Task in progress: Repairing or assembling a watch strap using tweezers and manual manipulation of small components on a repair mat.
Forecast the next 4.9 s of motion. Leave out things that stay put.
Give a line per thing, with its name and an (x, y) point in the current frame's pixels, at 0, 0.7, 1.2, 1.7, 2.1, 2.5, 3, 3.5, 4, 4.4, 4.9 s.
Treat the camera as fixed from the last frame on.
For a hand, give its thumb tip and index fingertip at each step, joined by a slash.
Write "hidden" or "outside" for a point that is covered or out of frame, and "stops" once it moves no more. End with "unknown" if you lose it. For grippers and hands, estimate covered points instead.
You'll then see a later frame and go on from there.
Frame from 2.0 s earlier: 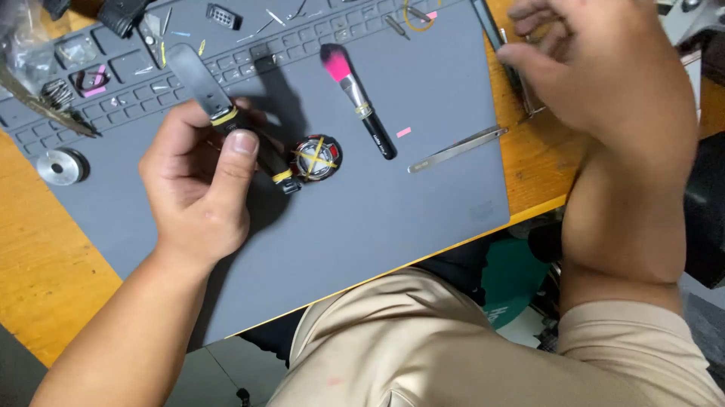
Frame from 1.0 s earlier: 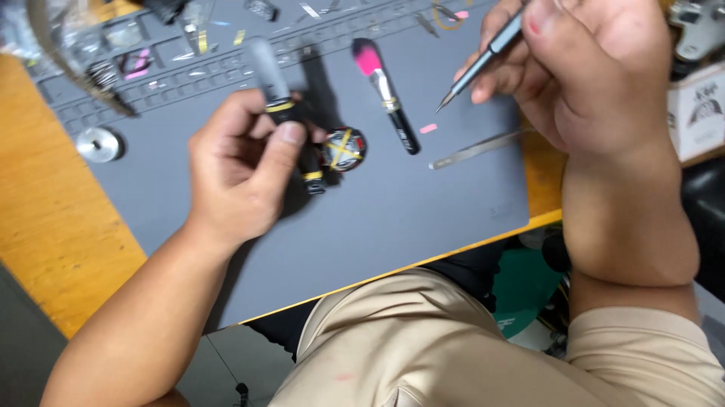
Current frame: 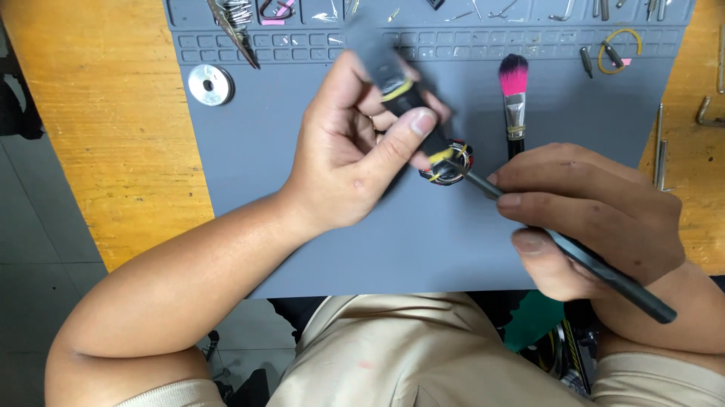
black watch strap with holes: (401, 96) (452, 146) (444, 186) (416, 164) (410, 192) (401, 199) (398, 199) (413, 185) (412, 176) (401, 178) (404, 173)
black watch strap with buckle: (432, 141) (520, 138) (476, 182) (434, 143) (431, 137) (429, 139) (424, 138) (434, 150) (431, 147) (437, 156) (440, 159)
dark gray precision screwdriver: (563, 243) (628, 180) (567, 221) (515, 239) (497, 231) (483, 226) (484, 219) (500, 208) (505, 221) (509, 214) (524, 214)
yellow rubber band: (442, 156) (549, 145) (473, 180) (435, 141) (434, 132) (433, 133) (427, 131) (442, 142) (438, 141) (450, 145) (454, 150)
yellow rubber band: (397, 92) (433, 152) hidden hidden hidden (385, 225) (387, 221) hidden hidden hidden hidden
left hand: (425, 119)/(411, 90) (422, 203)/(404, 103) (458, 189)/(469, 173) (429, 164)/(452, 136) (424, 154)/(456, 149) (423, 152)/(455, 164) (419, 147)/(446, 159) (426, 165)/(458, 154) (423, 159)/(456, 142) (431, 168)/(464, 136) (430, 173)/(469, 133)
right hand: (519, 234)/(504, 204) (547, 157)/(586, 154) (494, 193)/(507, 189) (474, 221)/(478, 193) (462, 206)/(469, 191) (456, 203)/(459, 195) (464, 181)/(440, 183) (490, 175)/(468, 169) (486, 198)/(469, 186) (494, 178)/(469, 177) (504, 183)/(482, 177)

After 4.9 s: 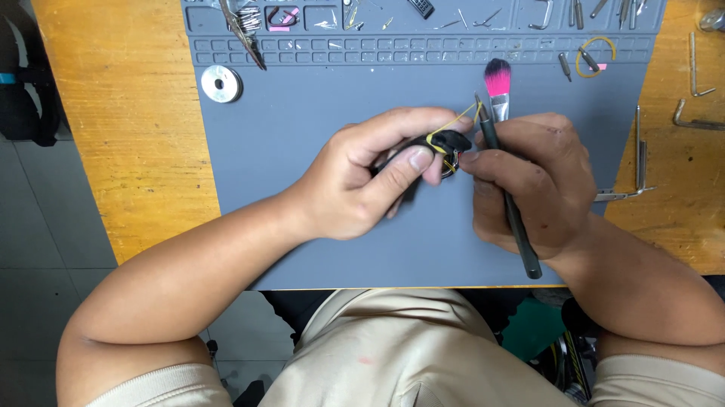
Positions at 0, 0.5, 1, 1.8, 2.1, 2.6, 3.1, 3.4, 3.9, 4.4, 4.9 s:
black watch strap with holes: (399, 155) (425, 173) (434, 167) (437, 204) (437, 200) (415, 186) (406, 184) (420, 154) (401, 178) (391, 144) (395, 165)
black watch strap with buckle: (431, 142) (436, 165) (447, 162) (450, 203) (453, 199) (444, 184) (435, 187) (436, 151) (427, 175) (420, 135) (423, 168)
dark gray precision screwdriver: (507, 192) (595, 158) (565, 117) (551, 113) stops
yellow rubber band: (444, 135) (440, 152) (448, 151) (455, 189) (457, 193) (460, 182) (454, 177) (447, 152) (448, 167) (439, 137) (450, 160)
left hand: (422, 153)/(457, 120) (424, 176)/(470, 127) (432, 176)/(476, 120) (430, 212)/(483, 154) (432, 211)/(487, 155) (441, 190)/(456, 183) (435, 190)/(431, 204) (429, 155)/(437, 174) (437, 179)/(456, 179) (421, 139)/(435, 145) (430, 171)/(442, 180)
right hand: (490, 164)/(470, 160) (590, 156)/(555, 154) (586, 121)/(558, 91) (490, 169)/(482, 178) (484, 224)/(501, 217) (485, 191)/(517, 199) (499, 205)/(499, 161) (478, 185)/(492, 163) (490, 181)/(487, 153) (469, 180)/(497, 166) (494, 167)/(497, 157)

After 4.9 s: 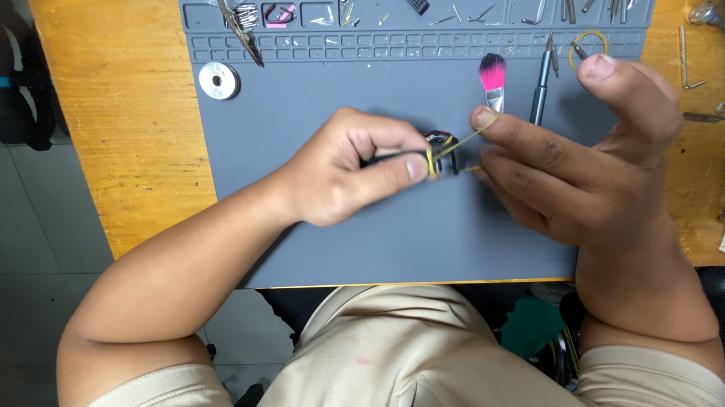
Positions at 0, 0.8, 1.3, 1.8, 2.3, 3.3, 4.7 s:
black watch strap with holes: (391, 159) (395, 150) (398, 123) (430, 134) (465, 149) (414, 114) (422, 141)
black watch strap with buckle: (418, 162) (420, 143) (402, 86) (385, 99) (395, 175) (388, 136) (401, 180)
dark gray precision screwdriver: (539, 104) (539, 104) (539, 104) (539, 104) (539, 104) (536, 112) (496, 166)
yellow rubber band: (444, 155) (466, 107) (479, 79) (553, 49) (649, 10) stops
yellow rubber band: hidden hidden (393, 160) (438, 153) (486, 145) (413, 110) (430, 121)
left hand: (424, 164)/(437, 174) (426, 148)/(439, 155) (407, 107)/(417, 85) (411, 120)/(406, 95) (413, 166)/(423, 175) (409, 128)/(423, 118) (433, 155)/(441, 122)
right hand: (487, 160)/(490, 151) (469, 163)/(478, 107) (475, 99)/(487, 81) (561, 56)/(553, 64) (510, 156)/(511, 134) (539, 128)/(550, 103) (445, 159)/(446, 137)

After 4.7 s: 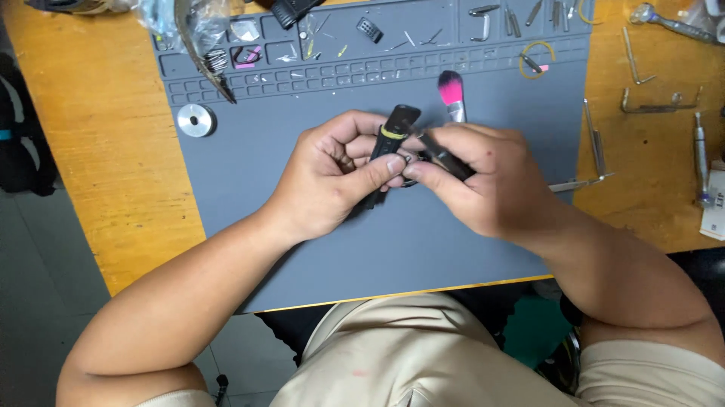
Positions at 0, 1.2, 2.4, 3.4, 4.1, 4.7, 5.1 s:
black watch strap with holes: (386, 153) (374, 138) (377, 146) (377, 170) (389, 152) (394, 169) (406, 198)
black watch strap with buckle: (372, 190) (372, 170) (373, 174) (376, 191) (362, 169) (366, 179) (373, 199)
dark gray precision screwdriver: (462, 170) (428, 163) (426, 165) (432, 174) (453, 175) (488, 177) (484, 192)
yellow rubber band: (392, 133) (372, 116) (372, 121) (380, 141) (402, 155) (420, 172) (425, 193)
left hand: (397, 164)/(402, 133) (374, 130)/(378, 115) (372, 131)/(373, 138) (379, 148)/(375, 154) (395, 159)/(394, 163) (407, 179)/(412, 176) (412, 212)/(418, 199)
right hand: (412, 167)/(411, 146) (433, 162)/(407, 137) (421, 154)/(399, 128) (405, 170)/(403, 143) (419, 181)/(431, 178) (455, 188)/(462, 188) (447, 197)/(464, 198)

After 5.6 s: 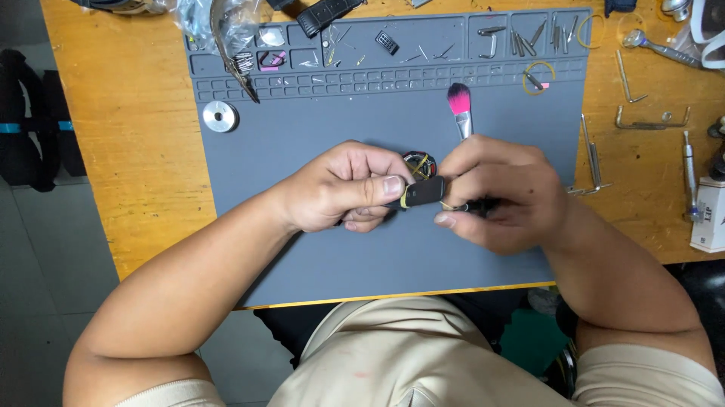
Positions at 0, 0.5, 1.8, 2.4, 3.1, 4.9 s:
black watch strap with holes: (406, 196) (413, 200) (416, 182) (410, 162) (409, 162) (392, 124)
dark gray precision screwdriver: (481, 205) (471, 189) (516, 194) hidden hidden hidden
yellow rubber band: (410, 199) (424, 190) (430, 188) (429, 164) (446, 157) (551, 68)
left hand: (398, 189)/(406, 200) (406, 190)/(396, 206) (409, 180)/(410, 178) (405, 156)/(401, 172) (400, 154)/(394, 168) (374, 132)/(377, 146)
right hand: (439, 212)/(452, 209) (426, 199)/(466, 191) (472, 209)/(481, 223) (443, 173)/(462, 177) (491, 148)/(511, 161) unknown

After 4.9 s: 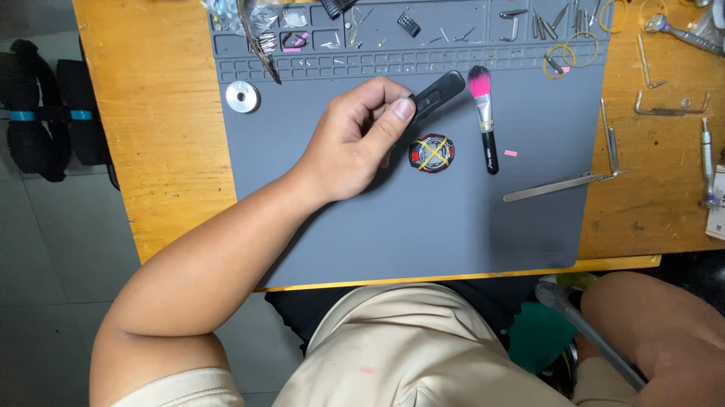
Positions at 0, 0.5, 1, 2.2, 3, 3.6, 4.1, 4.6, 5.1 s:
black watch strap with holes: (417, 105) (420, 112) (417, 103) (436, 128) (455, 119) stops
black watch strap with buckle: hidden hidden hidden (372, 97) (395, 109) (389, 110) (383, 88) (389, 89) (392, 81)
dark gray precision screwdriver: hidden hidden hidden (510, 122) (558, 112) hidden hidden hidden hidden
metal tweezers: (553, 187) (553, 187) (553, 187) (553, 187) (554, 169) (491, 51) outside outside (486, 3)
left hand: (408, 106)/(408, 122) (414, 113)/(410, 125) (410, 109)/(411, 116) (376, 98)/(381, 84) (408, 107)/(417, 95) (400, 115)/(407, 82) (400, 92)/(399, 62) (404, 90)/(403, 64) (404, 84)/(403, 61)

